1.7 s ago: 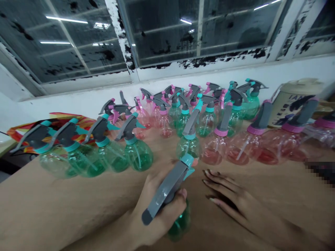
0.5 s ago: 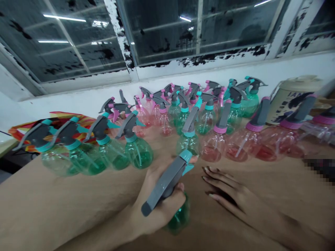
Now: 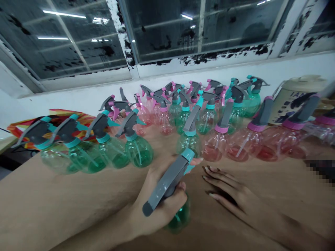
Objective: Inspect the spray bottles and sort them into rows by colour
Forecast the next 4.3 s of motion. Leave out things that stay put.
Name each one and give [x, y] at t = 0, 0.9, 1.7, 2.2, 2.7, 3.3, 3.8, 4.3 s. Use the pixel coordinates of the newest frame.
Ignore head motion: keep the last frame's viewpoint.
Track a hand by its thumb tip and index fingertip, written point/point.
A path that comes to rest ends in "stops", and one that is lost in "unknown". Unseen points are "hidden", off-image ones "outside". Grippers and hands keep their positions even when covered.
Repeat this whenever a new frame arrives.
green spray bottle with grey trigger: [175, 195] [175, 196] [174, 196] [175, 197] [179, 204] [169, 185] [165, 155] [163, 137]
left hand: [180, 187]/[197, 173] [188, 184]/[198, 167] [188, 181]/[192, 178] [190, 187]/[190, 161] [192, 189]/[181, 159] [174, 182]/[165, 170] unknown

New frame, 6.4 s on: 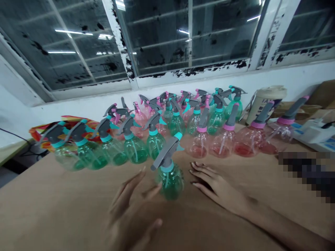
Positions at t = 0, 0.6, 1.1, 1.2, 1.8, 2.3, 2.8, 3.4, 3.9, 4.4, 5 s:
left hand: [147, 213]/[152, 183] [182, 172]/[182, 142] unknown

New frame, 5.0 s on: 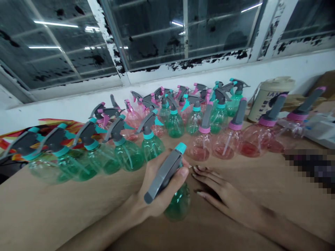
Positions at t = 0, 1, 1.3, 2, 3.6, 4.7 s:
green spray bottle with grey trigger: [173, 188] [176, 188] [174, 189] [176, 189] [176, 196] [175, 160]
left hand: [185, 169]/[187, 169] [187, 174]/[191, 164] [183, 173]/[188, 167] [186, 172]/[189, 165] [193, 180]/[192, 161] [148, 195]/[153, 189]
right hand: [202, 195]/[193, 175] [203, 194]/[193, 175] [202, 195]/[193, 174] [203, 195]/[193, 174] [202, 198]/[192, 178] [176, 173]/[184, 151]

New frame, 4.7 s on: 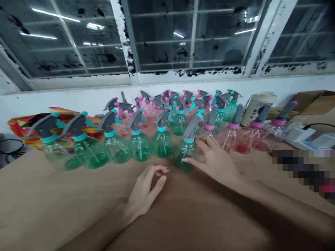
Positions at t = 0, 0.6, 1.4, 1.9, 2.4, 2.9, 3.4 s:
green spray bottle with grey trigger: [187, 147] [185, 136] [184, 133] stops
pink spray bottle with grey trigger: [208, 131] [208, 131] [208, 131] [210, 140] [206, 183] [185, 190] [187, 169]
left hand: [163, 176]/[166, 173] [163, 175]/[166, 172] [162, 173]/[165, 171] [163, 174]/[165, 172] [191, 193]/[186, 163] [196, 170]/[201, 152] [191, 160]/[202, 149]
right hand: [186, 159]/[192, 142] [184, 144]/[191, 134] [212, 133]/[217, 123] [207, 138]/[214, 136] [195, 188]/[207, 170] [174, 222]/[180, 175] [204, 183]/[196, 166]

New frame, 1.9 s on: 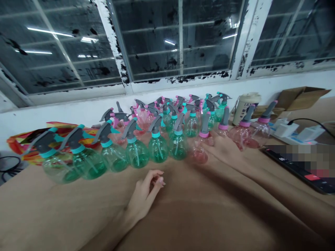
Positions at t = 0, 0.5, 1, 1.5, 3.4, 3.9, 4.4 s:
pink spray bottle with grey trigger: [202, 142] [197, 184] [178, 192] [178, 172] [174, 162] stops
left hand: [160, 178]/[162, 176] [186, 194]/[180, 166] [187, 172]/[191, 155] [184, 163]/[193, 152] [182, 163]/[190, 150] [181, 161]/[187, 158] [182, 160]/[190, 153]
right hand: [200, 141]/[207, 138] [189, 189]/[200, 171] [172, 224]/[176, 178] [201, 184]/[193, 169] [202, 177]/[194, 168] stops

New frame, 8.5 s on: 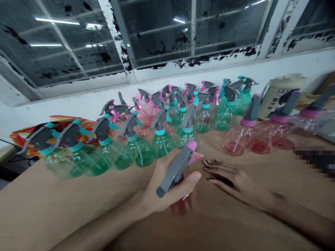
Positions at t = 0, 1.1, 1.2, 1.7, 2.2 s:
pink spray bottle with grey trigger: hidden [227, 170] [227, 163] [218, 138] [215, 131]
right hand: [214, 182]/[204, 170] [220, 190]/[222, 157] [222, 181]/[223, 159] [215, 145]/[222, 131] [227, 135]/[232, 122]

